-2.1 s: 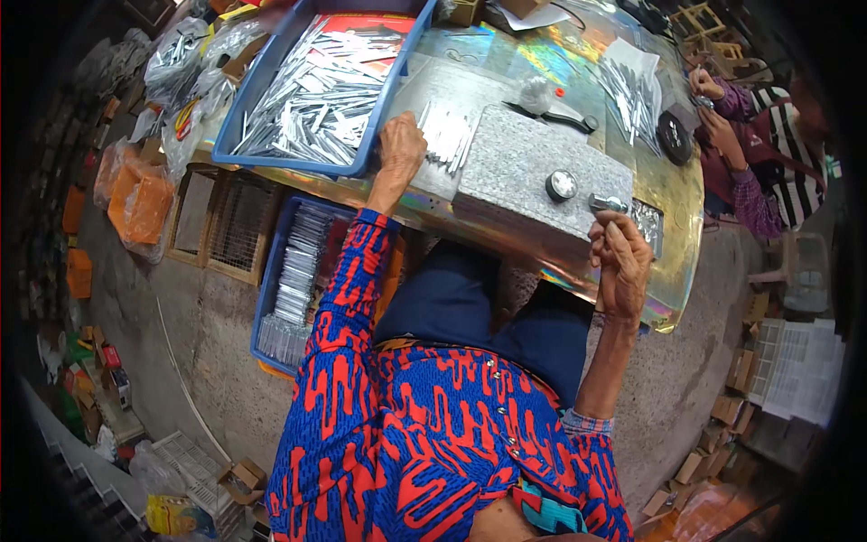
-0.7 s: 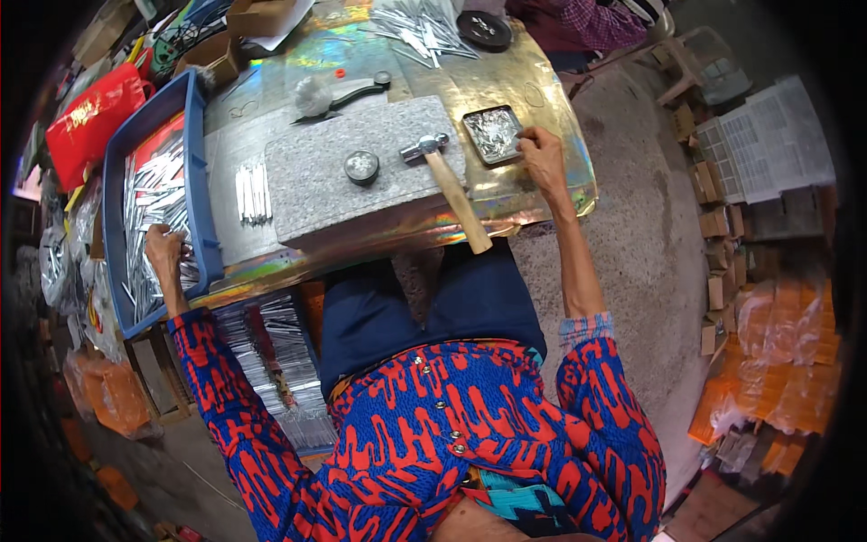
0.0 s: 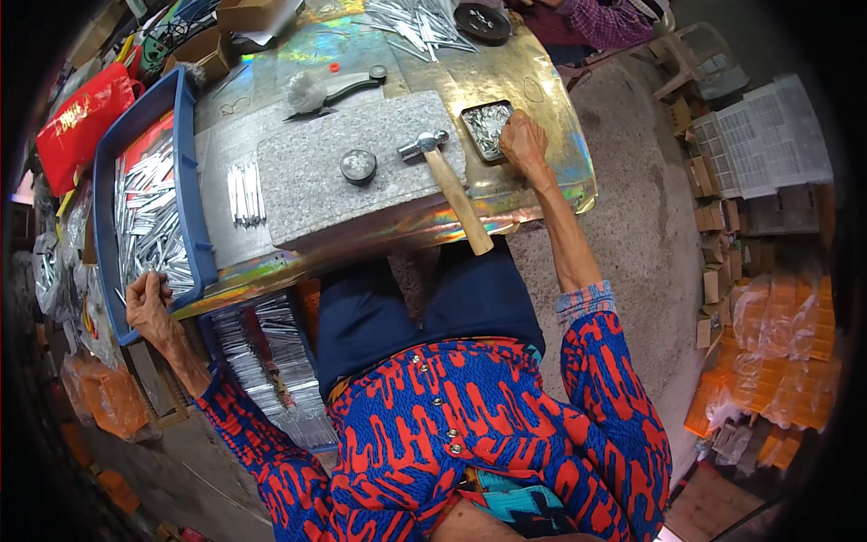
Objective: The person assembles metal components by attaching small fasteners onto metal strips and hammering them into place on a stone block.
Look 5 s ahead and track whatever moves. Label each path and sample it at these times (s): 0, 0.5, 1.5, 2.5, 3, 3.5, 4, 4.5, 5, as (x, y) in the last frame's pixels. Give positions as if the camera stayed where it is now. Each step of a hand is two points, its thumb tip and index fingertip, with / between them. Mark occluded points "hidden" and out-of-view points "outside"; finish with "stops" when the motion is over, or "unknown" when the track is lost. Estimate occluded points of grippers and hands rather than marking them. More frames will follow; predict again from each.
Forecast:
slim silver metal strip: hidden (275, 222) (338, 182) (330, 189) (322, 167) (328, 131) (328, 128) (356, 131) (359, 147)
left hand: (154, 273)/(154, 275) (285, 235)/(286, 210) (352, 183)/(357, 178) (359, 192)/(358, 186) (352, 171)/(348, 167) (346, 142)/(346, 143) (348, 140)/(347, 139) (354, 148)/(356, 142) (359, 152)/(354, 150)
right hand: (507, 126)/(511, 124) (512, 123)/(515, 128) (391, 190)/(385, 180) (394, 199)/(388, 188) (382, 183)/(376, 168) (421, 170)/(414, 151) (404, 161)/(399, 147) (359, 117)/(349, 124) (370, 162)/(366, 159)

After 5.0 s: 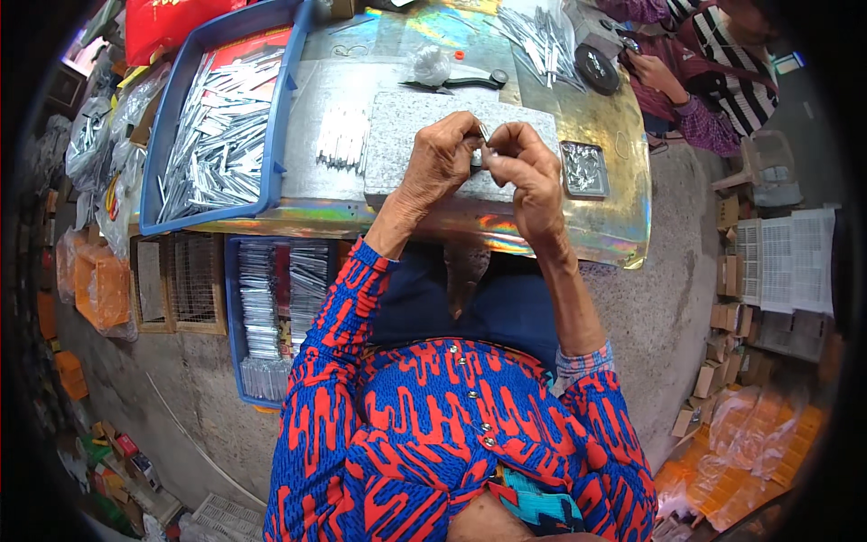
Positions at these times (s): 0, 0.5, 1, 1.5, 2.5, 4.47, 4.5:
wooden-handled ball-peen hammer: (542, 177) (540, 194) (562, 143) (551, 156) (532, 206) stops
slim silver metal strip: (484, 135) (481, 149) (484, 153) (482, 154) (513, 157) hidden hidden
left hand: (476, 140)/(473, 136) (470, 138)/(475, 134) (472, 141)/(477, 136) (471, 141)/(474, 136) (507, 174)/(500, 182) (257, 138)/(248, 138) (245, 143)/(237, 140)
right hand: (497, 153)/(489, 149) (540, 212)/(557, 206) (565, 188)/(560, 191) (551, 194)/(559, 196) (539, 155)/(518, 144) (615, 190)/(607, 185) (610, 184)/(602, 180)

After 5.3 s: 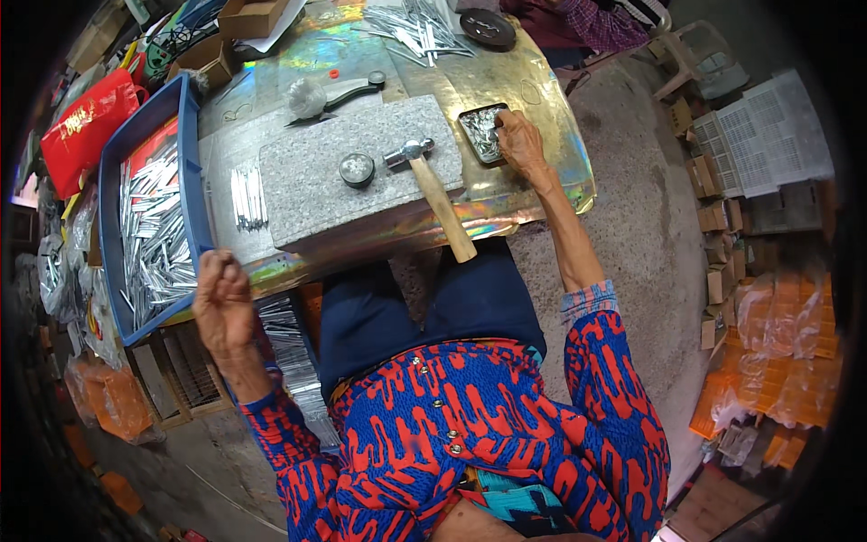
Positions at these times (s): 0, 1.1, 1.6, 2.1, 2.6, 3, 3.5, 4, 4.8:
slim silver metal strip: hidden (354, 198) (350, 183) (355, 187) (345, 195) (322, 158) (323, 129) (351, 133) (363, 156)
left hand: (210, 266)/(211, 254) (373, 203)/(374, 200) (358, 180)/(366, 176) (357, 186)/(368, 179) (356, 187)/(362, 186) (344, 160)/(341, 158) (342, 140)/(342, 141) (354, 147)/(350, 147) (353, 150)/(353, 151)
right hand: (501, 128)/(500, 121) (505, 123)/(502, 121) (404, 167)/(401, 171) (396, 177)/(397, 178) (389, 183)/(392, 185) (374, 187)/(364, 175) (419, 175)/(410, 163) (397, 150)/(388, 140) (376, 186)/(384, 159)

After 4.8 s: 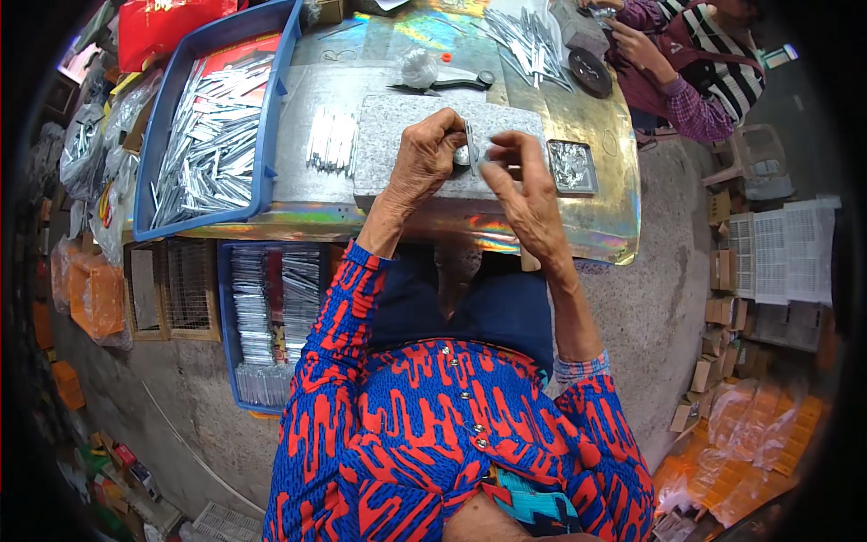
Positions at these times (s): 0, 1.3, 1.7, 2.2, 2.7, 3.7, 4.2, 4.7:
wooden-handled ball-peen hammer: (516, 176) (530, 189) (498, 167) stops
slim silver metal strip: (470, 144) (470, 142) (470, 118) (515, 184) (483, 187) hidden hidden hidden
left hand: (462, 134)/(462, 135) (462, 133)/(464, 134) (462, 133)/(461, 139) (501, 204)/(491, 208) (476, 210)/(474, 224) (351, 137)/(344, 140) (262, 140)/(262, 137) (252, 156)/(254, 157)
right hand: (484, 176)/(496, 155) (537, 205)/(528, 220) (536, 186)/(543, 175) (547, 155)/(515, 164) (521, 147)/(489, 165) (503, 177)/(490, 173) (524, 179)/(512, 172) (565, 183)/(553, 175)

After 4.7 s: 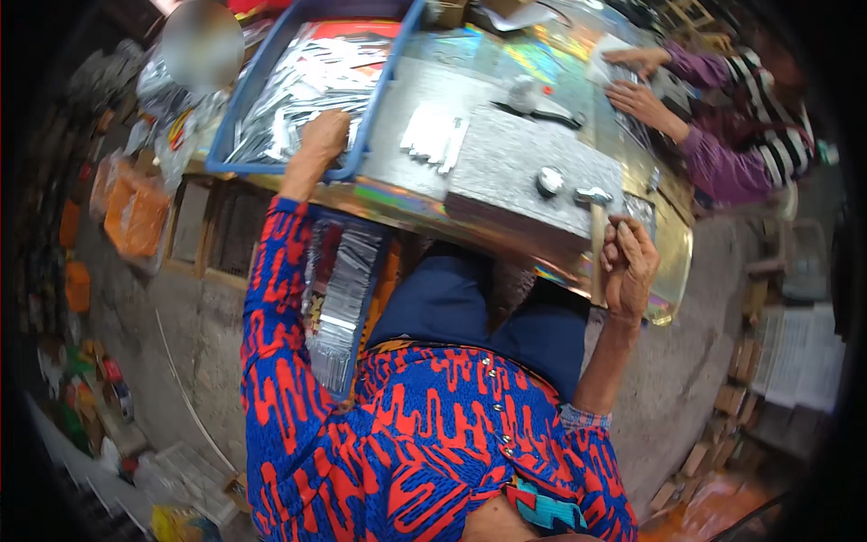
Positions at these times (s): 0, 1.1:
left hand: (337, 131)/(339, 132) (416, 192)/(416, 178)
right hand: (628, 227)/(619, 217) (637, 210)/(639, 215)

